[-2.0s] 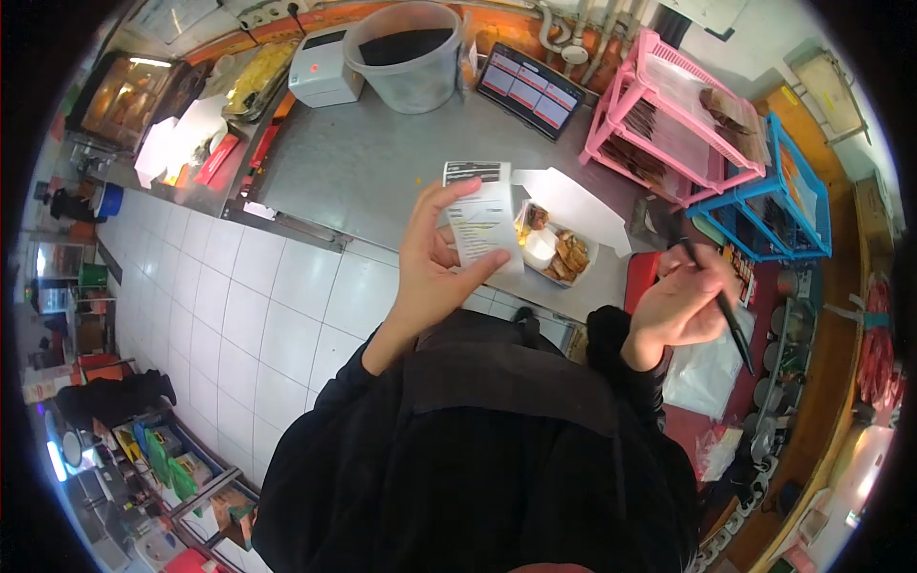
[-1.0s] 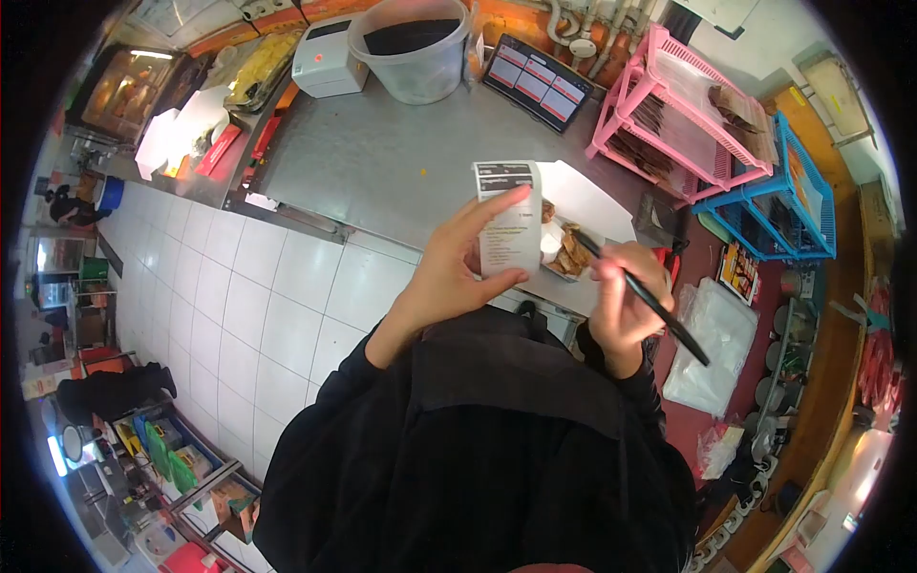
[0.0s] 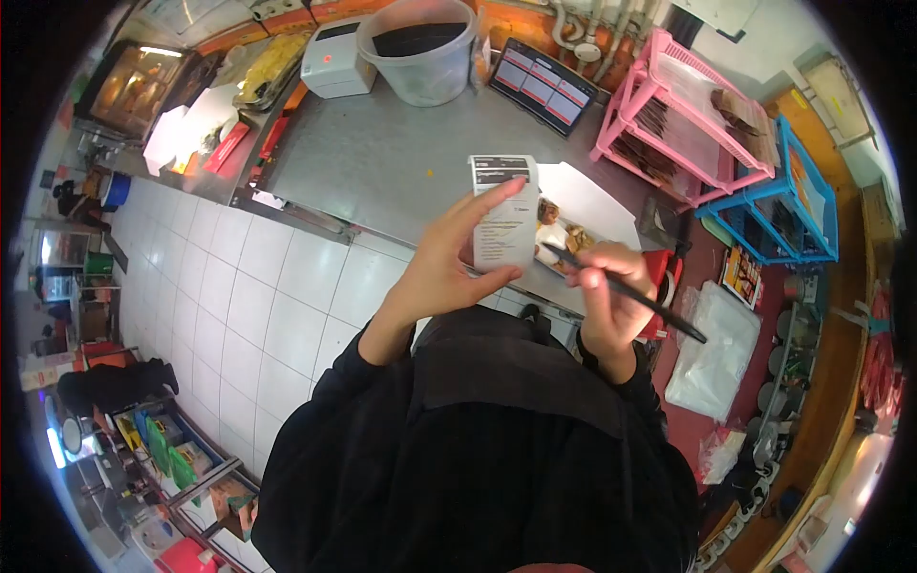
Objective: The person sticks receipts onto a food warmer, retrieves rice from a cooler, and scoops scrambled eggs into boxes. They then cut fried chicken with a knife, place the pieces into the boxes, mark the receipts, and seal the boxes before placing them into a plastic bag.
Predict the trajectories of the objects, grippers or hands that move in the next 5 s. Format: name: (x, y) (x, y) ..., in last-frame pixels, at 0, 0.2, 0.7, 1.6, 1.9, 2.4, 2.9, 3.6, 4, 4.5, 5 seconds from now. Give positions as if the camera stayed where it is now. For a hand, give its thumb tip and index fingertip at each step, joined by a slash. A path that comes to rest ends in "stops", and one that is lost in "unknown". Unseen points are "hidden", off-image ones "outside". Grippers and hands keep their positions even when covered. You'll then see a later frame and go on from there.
white printed receipt: (503, 213) (512, 218) (514, 214) (501, 176) stops
black pen: (625, 291) (587, 305) (589, 288) hidden hidden hidden hidden hidden hidden hidden hidden
orange Mang Katsu takeaway box: (573, 235) (573, 235) (573, 235) (570, 234) (569, 229) (566, 233) (565, 235) (554, 241) stops
left hand: (510, 271)/(522, 182) (516, 273)/(523, 175) (523, 274)/(536, 176) (537, 182)/(551, 157) (562, 210)/(569, 187) (553, 183)/(551, 175) (535, 236)/(536, 203) (515, 222)/(521, 206) (520, 221)/(520, 210) (516, 264)/(552, 219) (514, 252)/(546, 224)
right hand: (580, 268)/(589, 261) (530, 279)/(545, 273) (544, 255)/(551, 254) (650, 245)/(655, 235) (603, 227)/(608, 211) (610, 213)/(616, 212) (593, 250)/(608, 233) (579, 255)/(594, 230) (589, 243)/(593, 243) (569, 272)/(569, 225) (575, 272)/(568, 229)

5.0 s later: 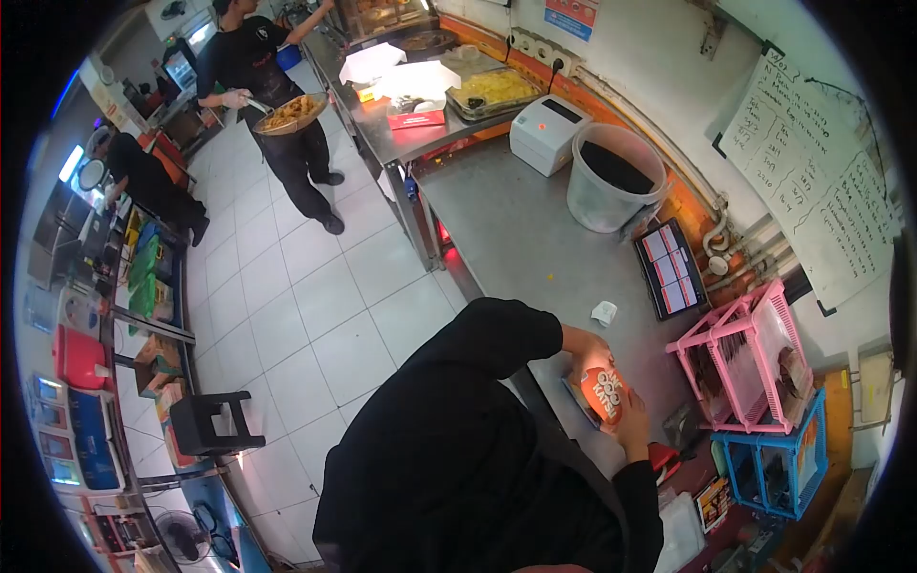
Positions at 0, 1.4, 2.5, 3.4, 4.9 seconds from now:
white printed receipt: (603, 312) (603, 312) (613, 311) (613, 408) (632, 415)
left hand: (571, 380)/(607, 376) (588, 402)/(603, 396) (618, 314)/(626, 288) (607, 420)/(629, 397) (640, 436)/(660, 413)
right hand: (602, 424)/(620, 390) (613, 516)/(610, 518) (633, 473)/(636, 479) (618, 524)/(619, 528) (661, 533)/(664, 537)

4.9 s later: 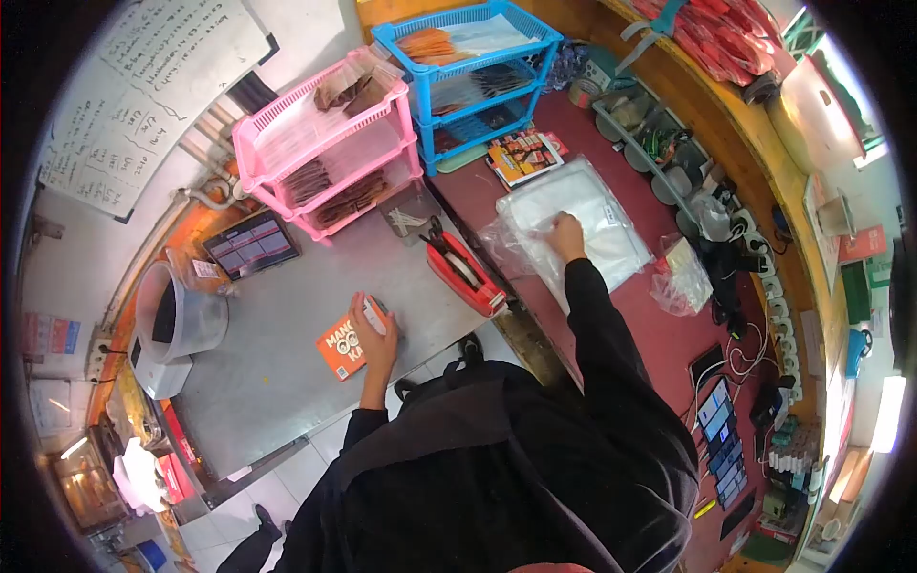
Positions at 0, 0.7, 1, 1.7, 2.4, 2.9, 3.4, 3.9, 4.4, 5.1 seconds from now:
clear plastic bag: (562, 241) (562, 238) (570, 238) (612, 209) (732, 149) (624, 171) (575, 228) (384, 288) (299, 359) (279, 364)
left hand: (390, 314)/(361, 293) (417, 312)/(385, 289) (434, 298)/(406, 271) (603, 221)/(599, 203) (618, 242)/(614, 196) (488, 157)/(529, 150) (540, 285)/(546, 269) (345, 316)/(342, 311) (268, 345)/(261, 345) (246, 425)/(246, 411)
right hand: (547, 234)/(554, 228) (559, 240)/(569, 238) (589, 218)/(593, 215) (631, 173)/(626, 192) (786, 112)/(768, 115) (752, 123)/(740, 138) (631, 120)/(633, 128) (431, 251)/(438, 252) (325, 340)/(289, 314) (318, 311)/(297, 285)

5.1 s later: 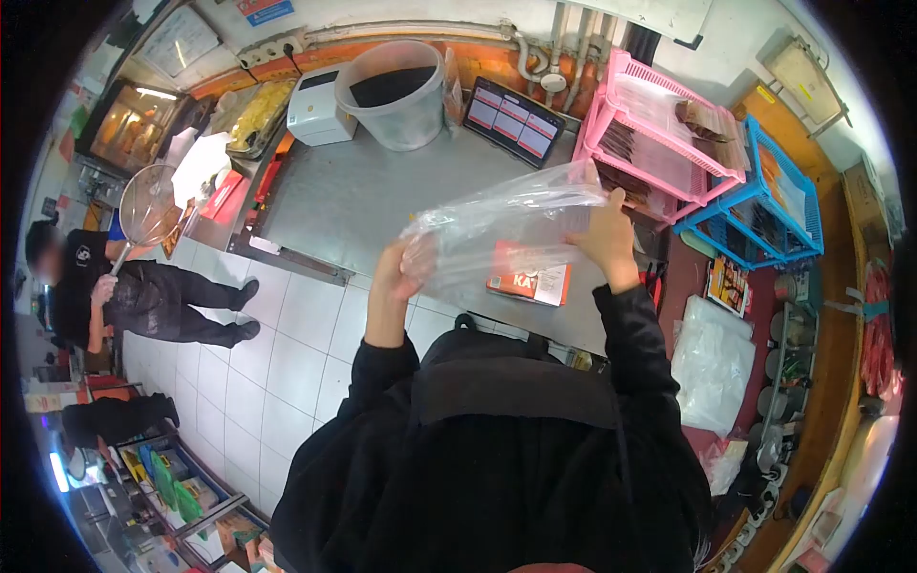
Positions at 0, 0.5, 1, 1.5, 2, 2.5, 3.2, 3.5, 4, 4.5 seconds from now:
white printed receipt: (552, 284) (552, 284) (552, 284) (552, 284) (552, 284) (552, 284) (552, 284) (524, 274) (544, 286) (544, 286)
orange Mang Katsu takeaway box: (529, 274) (529, 274) (548, 216) (450, 243) (475, 232) (475, 232) (475, 232) (513, 259) (515, 272) (515, 272)
clear plastic bag: (502, 229) (456, 232) (451, 246) (473, 258) (477, 241) (488, 204) (488, 252) (505, 249) (545, 248) (545, 248)
left hand: (407, 235)/(421, 226) (395, 247)/(390, 226) (393, 253)/(397, 221) (418, 266)/(427, 222) (406, 223)/(424, 204) (425, 198)/(423, 151) (403, 234)/(420, 239) (482, 254)/(493, 240) (499, 189)/(492, 179) (524, 200)/(484, 166)
right hand: (572, 233)/(578, 201) (528, 249)/(522, 221) (542, 238)/(578, 168) (460, 270)/(448, 216) (498, 284)/(531, 267) (533, 131)/(535, 114) (527, 188)/(537, 153) (546, 256)/(539, 242) (751, 442)/(752, 439) (775, 449)/(775, 452)

